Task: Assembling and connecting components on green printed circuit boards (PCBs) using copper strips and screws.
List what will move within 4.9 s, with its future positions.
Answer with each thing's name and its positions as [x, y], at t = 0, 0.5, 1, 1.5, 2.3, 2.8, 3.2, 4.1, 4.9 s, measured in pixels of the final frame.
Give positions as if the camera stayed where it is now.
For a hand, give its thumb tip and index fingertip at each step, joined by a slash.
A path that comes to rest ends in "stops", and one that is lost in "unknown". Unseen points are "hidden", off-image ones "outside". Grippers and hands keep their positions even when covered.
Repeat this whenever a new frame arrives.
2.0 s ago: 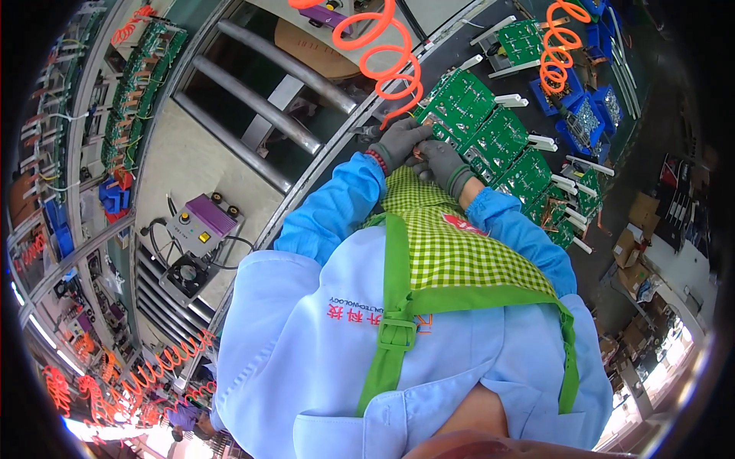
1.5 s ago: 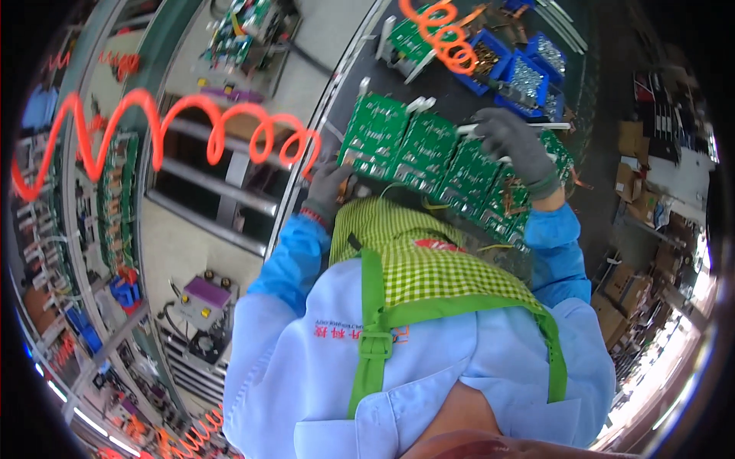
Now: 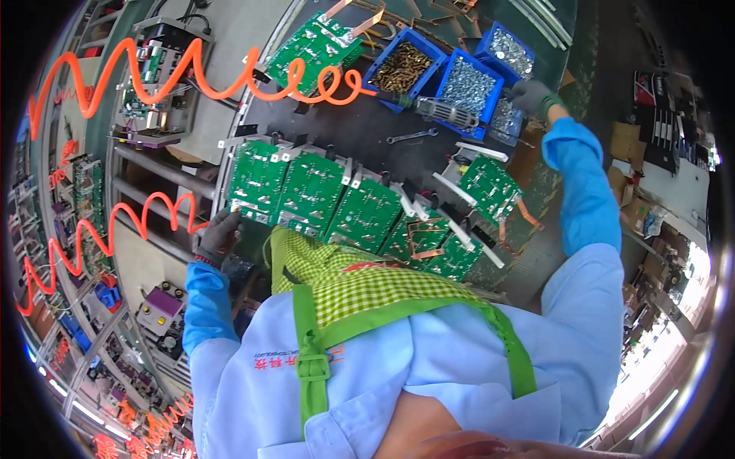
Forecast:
green circuit board: [256, 179] [267, 176] [274, 172] [278, 154] [283, 146] [287, 143] [286, 143] [290, 141] [294, 137]
left hand: [235, 213]/[239, 210] [243, 207]/[246, 209] [249, 206]/[252, 206] [259, 214]/[259, 203] [262, 210]/[267, 202] [267, 210]/[269, 200] [266, 208]/[269, 199] [264, 203]/[270, 197] [262, 199]/[267, 197]
right hand: [513, 102]/[514, 96] [505, 117]/[504, 111] [442, 113]/[436, 104] [245, 200]/[245, 191] [248, 192]/[252, 185] [253, 195]/[253, 188] stops

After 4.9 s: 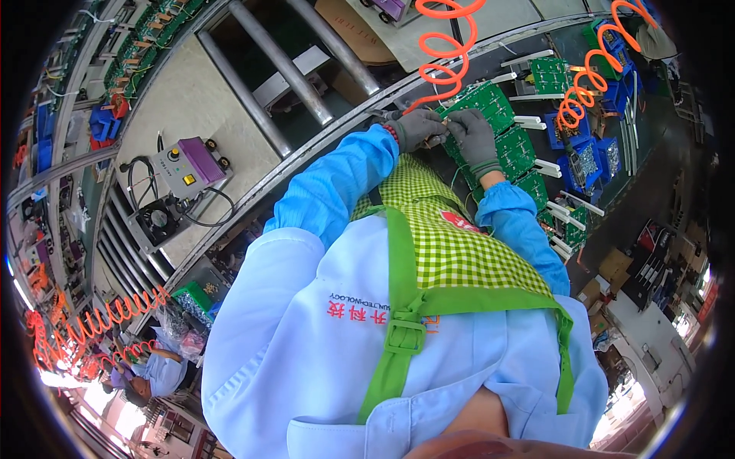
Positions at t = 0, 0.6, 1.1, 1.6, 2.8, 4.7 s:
bent copper strip: [433, 141] [433, 143] [442, 139] [441, 130] [432, 125] [432, 125]
bent copper strip: hidden hidden hidden [549, 229] [501, 189] [454, 156]
left hand: [445, 131]/[448, 133] [449, 130]/[448, 135] [431, 137]/[440, 134] [414, 134]/[420, 132] [432, 143]/[435, 149] [449, 161]/[454, 154]
right hand: [451, 126]/[452, 117] [450, 134]/[459, 123] [450, 133]/[456, 122] [537, 234]/[543, 235] [508, 223]/[513, 217] [462, 185]/[460, 174]

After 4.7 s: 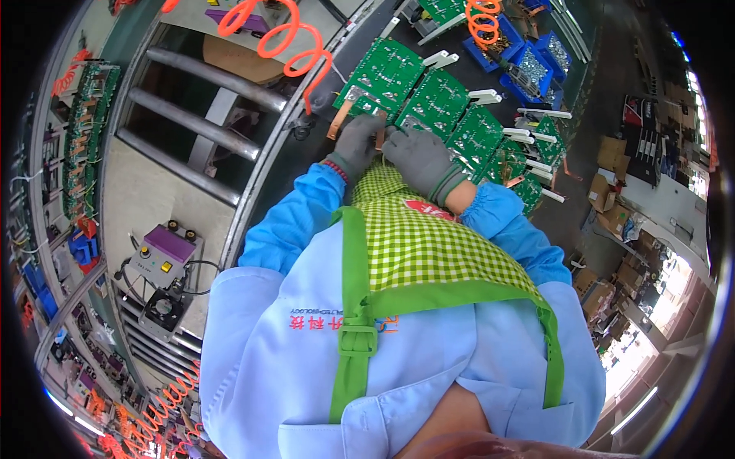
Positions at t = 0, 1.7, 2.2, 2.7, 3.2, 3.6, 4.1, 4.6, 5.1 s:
green circuit board: [382, 79] [364, 84] [366, 85] [370, 84] [374, 81] stops
bent copper strip: [380, 132] hidden hidden hidden hidden [371, 143] stops
left hand: [381, 138]/[382, 128] [343, 130]/[345, 133] [344, 129]/[346, 135] [349, 130]/[349, 135] [358, 122]/[358, 130] [377, 123]/[376, 126] [377, 118]/[378, 120] stops
right hand: [399, 158]/[392, 148] [536, 105]/[533, 97] [530, 89]/[528, 82] [519, 80]/[519, 75] [541, 60]/[539, 46] [379, 114]/[378, 104] [383, 105]/[380, 97] [381, 109]/[379, 101] [379, 115]/[384, 107]

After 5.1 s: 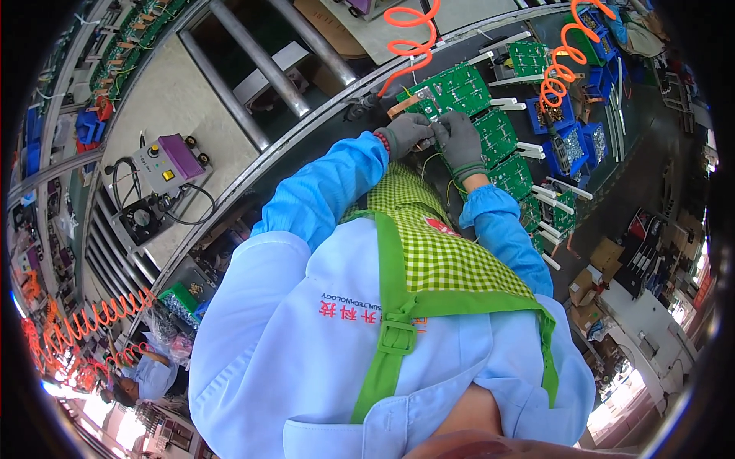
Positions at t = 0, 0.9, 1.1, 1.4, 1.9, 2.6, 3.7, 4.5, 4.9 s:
bent copper strip: [424, 143] [423, 136] [423, 134] [413, 127] [419, 128] stops
bent copper strip: [525, 236] [525, 236] [525, 236] [520, 235] [540, 232] [460, 187] [463, 177] [448, 160] hidden
left hand: [433, 131]/[434, 132] [423, 135]/[429, 134] [418, 128]/[421, 125] [386, 138]/[394, 137] [398, 133]/[403, 140] [441, 141]/[449, 143] [447, 145]/[450, 149] [453, 153]/[450, 158] [429, 148]/[430, 152]
right hand: [436, 126]/[443, 121] [437, 140]/[447, 130] [447, 177]/[455, 171] [524, 236]/[529, 234] [533, 236]/[535, 236] [465, 201]/[456, 195] [463, 179]/[452, 183] [447, 164]/[435, 174] [607, 193]/[608, 186]

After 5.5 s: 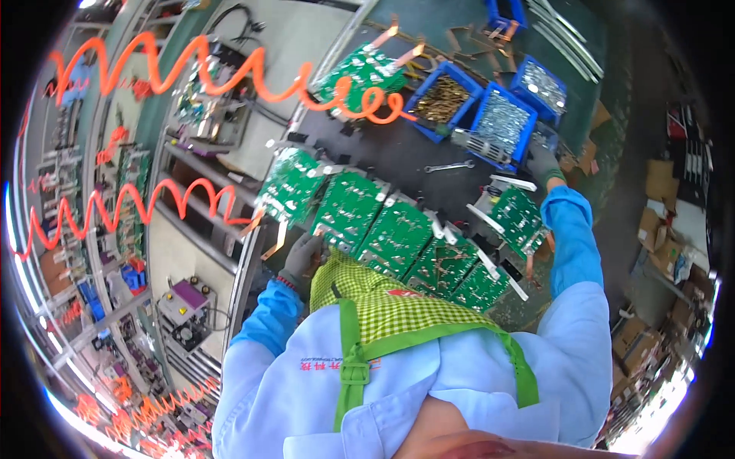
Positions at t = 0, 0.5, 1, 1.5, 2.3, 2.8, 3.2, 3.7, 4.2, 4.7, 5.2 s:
left hand: [317, 234]/[322, 240] [315, 235]/[319, 238] [314, 236]/[318, 238] [315, 236]/[320, 237] [318, 235]/[323, 235] [326, 231]/[330, 234] [336, 225]/[338, 227] stops
right hand: [527, 156]/[527, 146] [532, 152]/[530, 147] [511, 129]/[506, 124] [493, 129]/[492, 121] [498, 125]/[498, 119] [370, 224]/[372, 212] [330, 224]/[334, 217] [331, 222]/[336, 217] [331, 219]/[335, 213] [336, 223]/[335, 216] [336, 223]/[338, 215]

